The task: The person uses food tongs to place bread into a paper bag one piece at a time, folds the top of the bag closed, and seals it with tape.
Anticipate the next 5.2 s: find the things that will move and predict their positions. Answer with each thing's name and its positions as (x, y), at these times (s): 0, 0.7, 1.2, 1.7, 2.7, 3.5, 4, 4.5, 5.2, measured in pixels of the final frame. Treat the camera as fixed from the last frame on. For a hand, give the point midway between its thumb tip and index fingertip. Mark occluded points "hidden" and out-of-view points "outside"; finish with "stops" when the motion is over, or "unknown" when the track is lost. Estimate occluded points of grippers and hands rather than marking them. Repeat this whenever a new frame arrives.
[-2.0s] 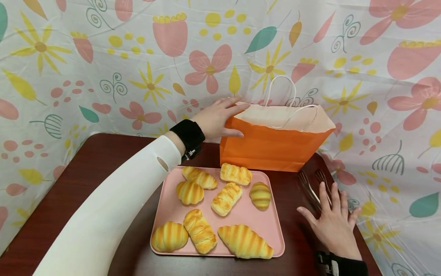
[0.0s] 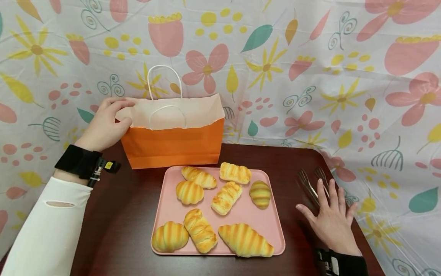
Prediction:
metal food tongs: (315, 190) (315, 190) (315, 190) (315, 190) (319, 194) (317, 189) (305, 194) (286, 217) (277, 239)
left hand: (137, 110) (136, 124) (131, 123) unknown

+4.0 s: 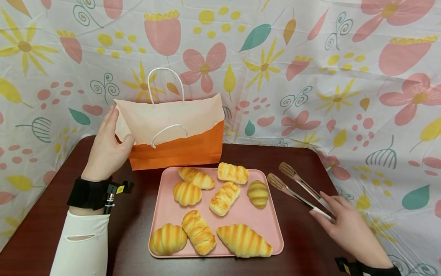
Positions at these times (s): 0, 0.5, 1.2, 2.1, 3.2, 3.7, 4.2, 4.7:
metal food tongs: (303, 193) (286, 217) (277, 239) (275, 238) (274, 235) (275, 227) (281, 220) (288, 208)
large striped croissant: (244, 241) (244, 241) (244, 241) (244, 242) (243, 240) (244, 231) (249, 225) (254, 210)
right hand: (322, 203) (304, 225) (296, 243) (293, 245) (293, 243) (294, 235) (300, 229) (309, 217)

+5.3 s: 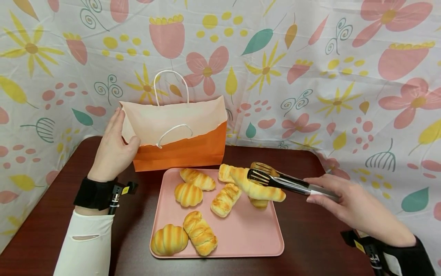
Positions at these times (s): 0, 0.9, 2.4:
metal food tongs: (294, 183) (293, 131) (212, 107)
large striped croissant: (256, 186) (253, 132) (188, 117)
right hand: (314, 193) (315, 141) (236, 111)

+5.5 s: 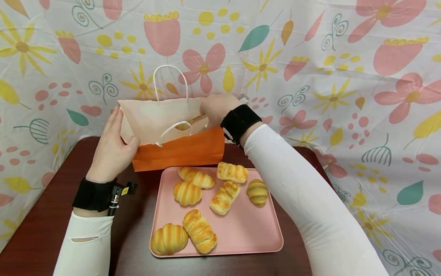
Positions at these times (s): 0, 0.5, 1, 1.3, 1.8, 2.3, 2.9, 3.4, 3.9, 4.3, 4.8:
metal food tongs: hidden hidden (210, 110) (213, 104) (220, 100) (236, 95) (255, 117) (275, 144) (286, 175) (288, 186) (288, 201)

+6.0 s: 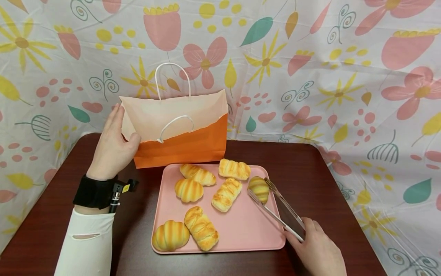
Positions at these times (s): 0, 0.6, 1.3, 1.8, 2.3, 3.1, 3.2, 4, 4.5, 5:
metal food tongs: (280, 210) (280, 210) (277, 208) (278, 207) (282, 207) (285, 197) (288, 195) (296, 173) (292, 149) (277, 127)
small dark striped bread roll: (258, 189) (258, 189) (257, 186) (258, 186) (262, 184) (265, 174) (266, 171) (271, 146) (265, 123) (248, 104)
right hand: (300, 227) (299, 223) (297, 224) (298, 224) (301, 223) (306, 215) (308, 213) (317, 191) (315, 171) (303, 149)

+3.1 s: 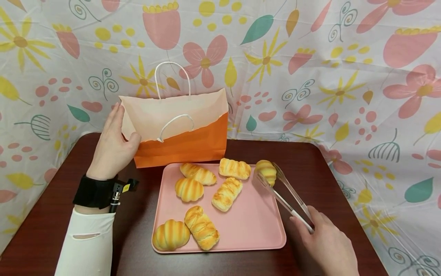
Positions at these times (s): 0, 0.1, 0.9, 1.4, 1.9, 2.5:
metal food tongs: (286, 196) (289, 195) (297, 172) (292, 148) (278, 126) (254, 105)
small dark striped bread roll: (265, 173) (267, 170) (272, 145) (265, 123) (249, 104) (225, 88)
right hand: (307, 214) (309, 212) (318, 191) (316, 170) (304, 148) (285, 123)

